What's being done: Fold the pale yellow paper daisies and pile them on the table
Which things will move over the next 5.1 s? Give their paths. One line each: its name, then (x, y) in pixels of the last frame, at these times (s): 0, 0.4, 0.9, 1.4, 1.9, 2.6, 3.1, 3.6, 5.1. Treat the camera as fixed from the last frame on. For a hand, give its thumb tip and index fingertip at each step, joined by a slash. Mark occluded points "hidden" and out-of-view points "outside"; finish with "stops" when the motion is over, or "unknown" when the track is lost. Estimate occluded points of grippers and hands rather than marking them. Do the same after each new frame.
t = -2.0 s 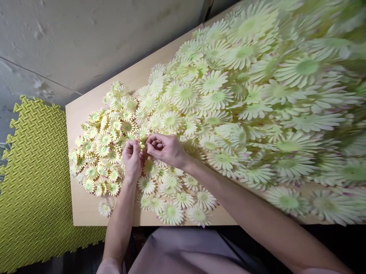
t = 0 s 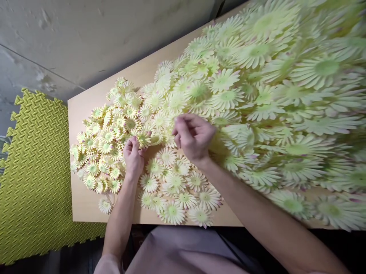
right hand: (174, 122)/(171, 125) (149, 147)/(148, 146) (152, 144)/(150, 147) (152, 143)/(153, 144) (177, 119)/(174, 120) (150, 146)/(147, 146) (153, 142)/(152, 144) (165, 128)/(167, 125) (150, 142)/(154, 138)

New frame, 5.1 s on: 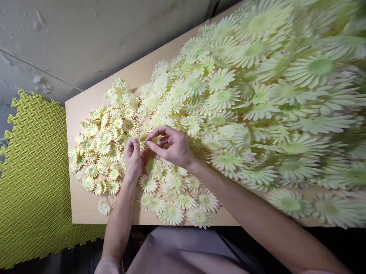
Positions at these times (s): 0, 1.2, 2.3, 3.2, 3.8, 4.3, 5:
right hand: (148, 144)/(151, 139) (158, 133)/(163, 127) (148, 143)/(149, 139) stops

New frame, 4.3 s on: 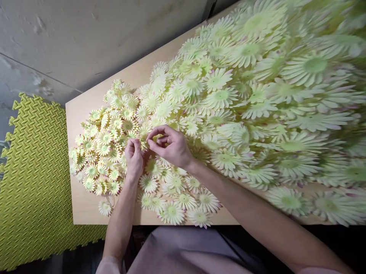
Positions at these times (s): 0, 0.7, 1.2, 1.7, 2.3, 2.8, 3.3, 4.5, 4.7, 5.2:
right hand: (147, 143)/(150, 138) (148, 143)/(149, 137) (148, 142)/(148, 138) (167, 125)/(175, 120) (148, 142)/(151, 135) (148, 141)/(151, 137) (176, 119)/(183, 114) (175, 121)/(179, 117) (148, 144)/(151, 139) (159, 133)/(160, 132)

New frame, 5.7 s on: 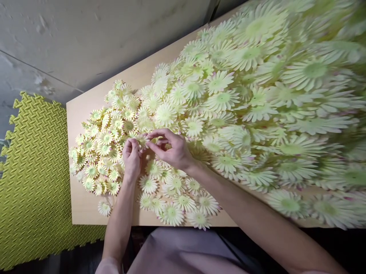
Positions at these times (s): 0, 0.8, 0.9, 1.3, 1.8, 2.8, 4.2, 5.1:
left hand: (134, 140)/(137, 147) (123, 142)/(134, 147) (124, 141)/(134, 146) (143, 145)/(139, 141) (145, 146)/(143, 138) (125, 147)/(128, 140) (133, 144)/(134, 138) (143, 147)/(127, 135)
right hand: (149, 144)/(151, 137) (146, 128)/(138, 124) (147, 123)/(142, 117) (142, 137)/(142, 132) (148, 122)/(142, 120) (156, 188)/(139, 151) (141, 104)/(137, 90) (183, 200)/(170, 171)

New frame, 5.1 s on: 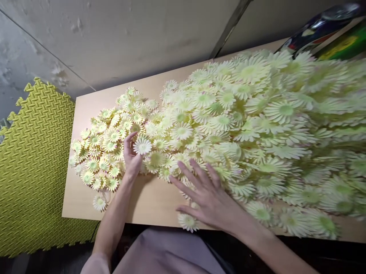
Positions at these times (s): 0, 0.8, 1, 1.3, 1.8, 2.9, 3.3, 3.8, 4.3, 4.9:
left hand: (150, 147)/(137, 133) (156, 153)/(143, 135) (162, 154)/(156, 138) (168, 145)/(172, 130) (166, 156)/(162, 133) (165, 159)/(154, 128) (160, 146)/(164, 133) (165, 157)/(161, 132) (163, 147)/(161, 132) (163, 148)/(164, 131)
right hand: (178, 200)/(171, 172) (162, 147)/(168, 124) (174, 136)/(163, 133) (168, 144)/(158, 136) (163, 146)/(162, 140) (163, 144)/(162, 137) (167, 141)/(157, 135) (164, 144)/(160, 138) (163, 141)/(159, 143) (165, 141)/(161, 144)

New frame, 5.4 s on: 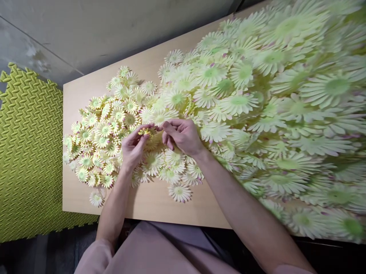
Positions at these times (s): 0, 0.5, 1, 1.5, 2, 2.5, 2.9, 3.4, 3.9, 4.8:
small stack of yellow paper daisies: (146, 132) (152, 130) (155, 134) stops
left hand: (149, 136)/(150, 124) (152, 138)/(151, 121) (154, 138)/(154, 126) (154, 136)/(157, 126) (153, 136)/(155, 126) (153, 136)/(156, 126) (153, 136)/(156, 126) (154, 137)/(157, 127) (157, 141)/(156, 123) (157, 139)/(152, 132)
right hand: (163, 126)/(160, 135) (159, 141)/(158, 130) (158, 140)/(159, 131) (159, 138)/(161, 130) (158, 138)/(158, 130) (158, 138)/(158, 130) (159, 138)/(158, 130) (159, 138)/(162, 132) (159, 137)/(162, 133) (157, 141)/(164, 130)

